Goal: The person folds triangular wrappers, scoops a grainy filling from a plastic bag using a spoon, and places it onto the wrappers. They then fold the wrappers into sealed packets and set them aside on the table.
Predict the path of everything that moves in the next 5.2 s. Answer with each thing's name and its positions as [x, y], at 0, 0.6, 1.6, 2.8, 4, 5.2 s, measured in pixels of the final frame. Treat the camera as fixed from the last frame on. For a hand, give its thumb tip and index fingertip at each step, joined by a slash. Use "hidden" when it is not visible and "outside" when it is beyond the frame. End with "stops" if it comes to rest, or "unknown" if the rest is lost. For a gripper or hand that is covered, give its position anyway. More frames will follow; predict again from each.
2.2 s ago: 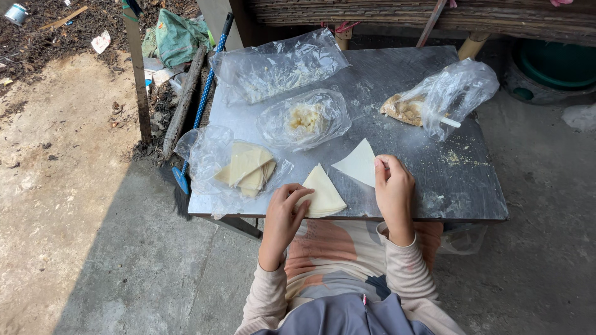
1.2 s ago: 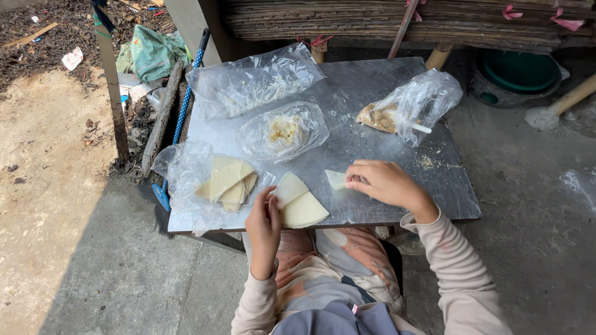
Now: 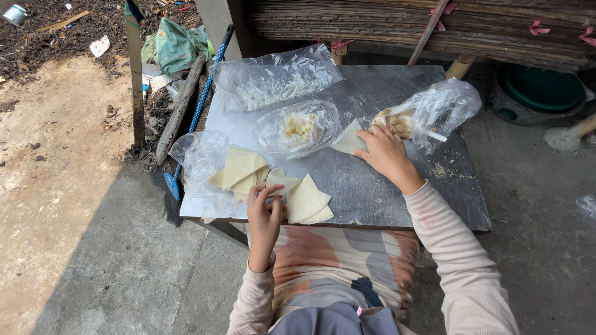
thin triangular pastry wrapper: [278, 182] [283, 185] [318, 215] [348, 156] stops
thin triangular pastry wrapper: hidden hidden hidden [317, 193] [367, 172] [371, 178]
small stack of triangular wrappers: [308, 202] [293, 212] [302, 193] [315, 199] [321, 200] [322, 200]
left hand: [277, 196]/[281, 187] [282, 199]/[281, 183] [324, 228]/[316, 205] [306, 214]/[305, 209] [313, 222]/[308, 206] [309, 213]/[308, 208]
right hand: [354, 154]/[359, 132] [284, 203]/[288, 184] [328, 205]/[322, 198] [360, 165]/[358, 160] [383, 168]/[386, 165] [390, 180]/[390, 174]

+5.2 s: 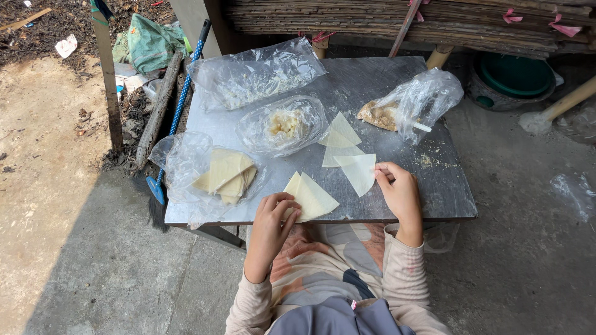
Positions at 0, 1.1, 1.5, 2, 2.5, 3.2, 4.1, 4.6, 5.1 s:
thin triangular pastry wrapper: [338, 152] [350, 152] [349, 152] [350, 151] [342, 149] stops
thin triangular pastry wrapper: [359, 172] [362, 172] [353, 170] [351, 169] [349, 167] [342, 166] stops
thin triangular pastry wrapper: hidden hidden hidden hidden hidden hidden [311, 190] [353, 184] [350, 189]
left hand: [298, 212]/[296, 207] [326, 160]/[329, 157] [326, 157]/[330, 153] [328, 160]/[331, 155] [323, 176]/[323, 165] [297, 216]/[294, 210] [296, 207]/[294, 202] [299, 214]/[299, 202] [301, 220]/[298, 209]
right hand: [377, 173]/[376, 167] [366, 189]/[369, 187] [346, 185]/[349, 183] [348, 183]/[351, 181] [344, 180]/[346, 178] [338, 186]/[342, 181] [306, 211]/[308, 203] [369, 176]/[372, 170] [359, 181]/[355, 173]

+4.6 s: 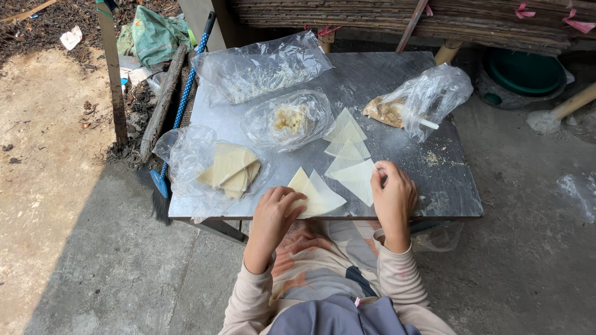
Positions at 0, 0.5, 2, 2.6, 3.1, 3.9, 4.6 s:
thin triangular pastry wrapper: [358, 179] [354, 184] [347, 185] [348, 177] stops
thin triangular pastry wrapper: [325, 194] [325, 194] [325, 194] [325, 194] [318, 204] [358, 190] [357, 191]
small stack of triangular wrappers: [307, 194] [306, 192] [306, 192] [302, 194] [295, 189] stops
left hand: [303, 209]/[303, 197] [305, 215]/[302, 204] [301, 209]/[298, 204] [294, 202]/[295, 195] [326, 213]/[321, 187] [343, 218]/[344, 205] [329, 198]/[331, 190]
right hand: [374, 171]/[377, 165] [363, 176]/[359, 168] [351, 200]/[355, 188] [342, 212]/[343, 192] [332, 207]/[334, 196] [375, 204]/[371, 194] [373, 211]/[374, 206]

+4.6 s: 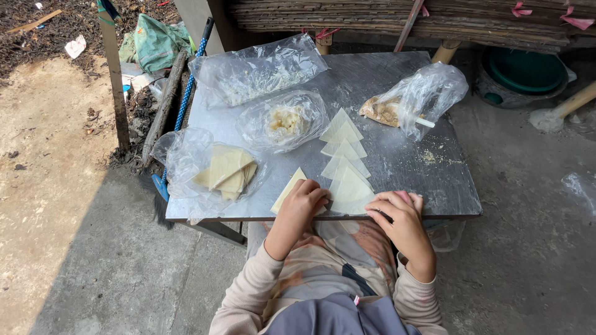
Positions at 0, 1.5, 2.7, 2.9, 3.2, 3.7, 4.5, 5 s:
thin triangular pastry wrapper: hidden [298, 195] [294, 194] [291, 191] [276, 184] [299, 185] [275, 185] [265, 198]
left hand: [325, 202]/[327, 194] [294, 217]/[294, 208] [280, 201]/[284, 197] [278, 200]/[282, 193] [262, 196]/[268, 187] [306, 212]/[313, 197] [274, 192]/[267, 200] [263, 198]/[257, 185]
right hand: [368, 214]/[369, 209] [368, 208]/[367, 204] [366, 208]/[364, 203] [363, 209]/[361, 205] [357, 211]/[355, 206] [313, 217]/[317, 197] [335, 206]/[332, 195] [424, 198]/[416, 187]

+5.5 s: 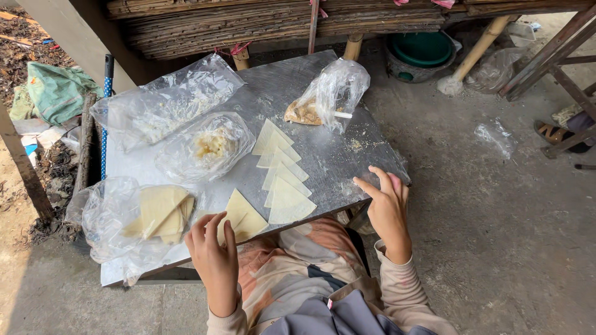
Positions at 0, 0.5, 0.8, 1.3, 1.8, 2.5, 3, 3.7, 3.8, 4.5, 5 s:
left hand: [227, 222]/[222, 213] [291, 228]/[285, 209] [290, 225]/[284, 207] [289, 223]/[283, 207] [269, 206]/[255, 195] [193, 166]/[191, 148] [198, 166]/[186, 147] [203, 167]/[184, 149] [202, 167]/[185, 148] [196, 164]/[182, 146] [216, 169]/[203, 156]
right hand: [377, 197]/[356, 180] [325, 197]/[296, 191] [300, 186]/[277, 177] [300, 176]/[280, 165] [286, 164]/[264, 158] [224, 144]/[209, 145] [229, 142]/[210, 146] [235, 152]/[217, 157] [231, 146]/[214, 147] [248, 147]/[225, 144] [247, 158]/[226, 160]

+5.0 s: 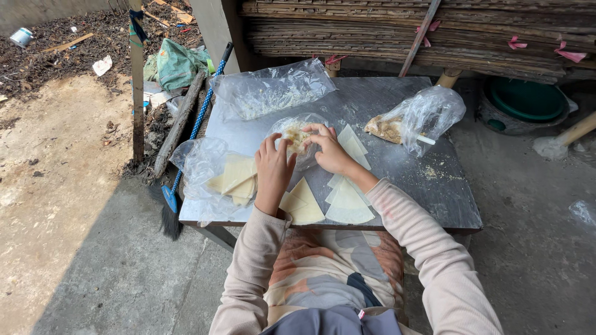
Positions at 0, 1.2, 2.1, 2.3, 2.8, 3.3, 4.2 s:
left hand: [295, 156]/[289, 142] [297, 158]/[299, 146] [354, 199]/[338, 174] [351, 197]/[336, 174] [340, 184]/[337, 178] [337, 182]/[335, 172] [336, 188]/[334, 166]
right hand: [323, 155]/[305, 151] [341, 145]/[327, 141] [380, 179]/[355, 169] [376, 177]/[354, 166] [379, 177]/[347, 168] [380, 156]/[346, 152] [373, 132]/[355, 112]

